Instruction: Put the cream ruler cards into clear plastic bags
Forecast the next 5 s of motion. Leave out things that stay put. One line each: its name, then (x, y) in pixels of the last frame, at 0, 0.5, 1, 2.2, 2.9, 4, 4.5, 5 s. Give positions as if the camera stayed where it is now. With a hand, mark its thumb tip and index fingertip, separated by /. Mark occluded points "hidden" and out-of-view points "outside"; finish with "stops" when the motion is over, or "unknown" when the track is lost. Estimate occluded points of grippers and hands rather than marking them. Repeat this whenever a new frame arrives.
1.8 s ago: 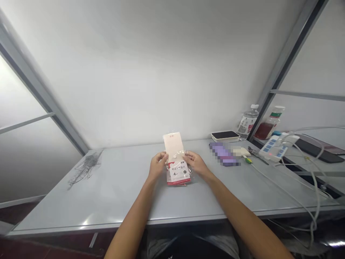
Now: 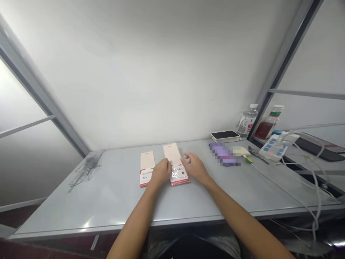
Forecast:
cream ruler card in clear sleeve: (176, 164) (181, 167) (182, 170) (183, 172) (181, 171) (185, 157) stops
left hand: (169, 163)/(170, 168) (175, 165)/(175, 170) (176, 171)/(176, 175) (176, 173)/(173, 178) (175, 171)/(171, 176) (157, 150)/(164, 162) (161, 152)/(170, 165) (163, 155)/(171, 165)
right hand: (183, 159)/(183, 157) (181, 167)/(180, 168) (184, 169)/(183, 172) (185, 170)/(185, 173) (183, 170)/(182, 172) (185, 157)/(184, 155) (185, 157)/(184, 155) (189, 151)/(182, 154)

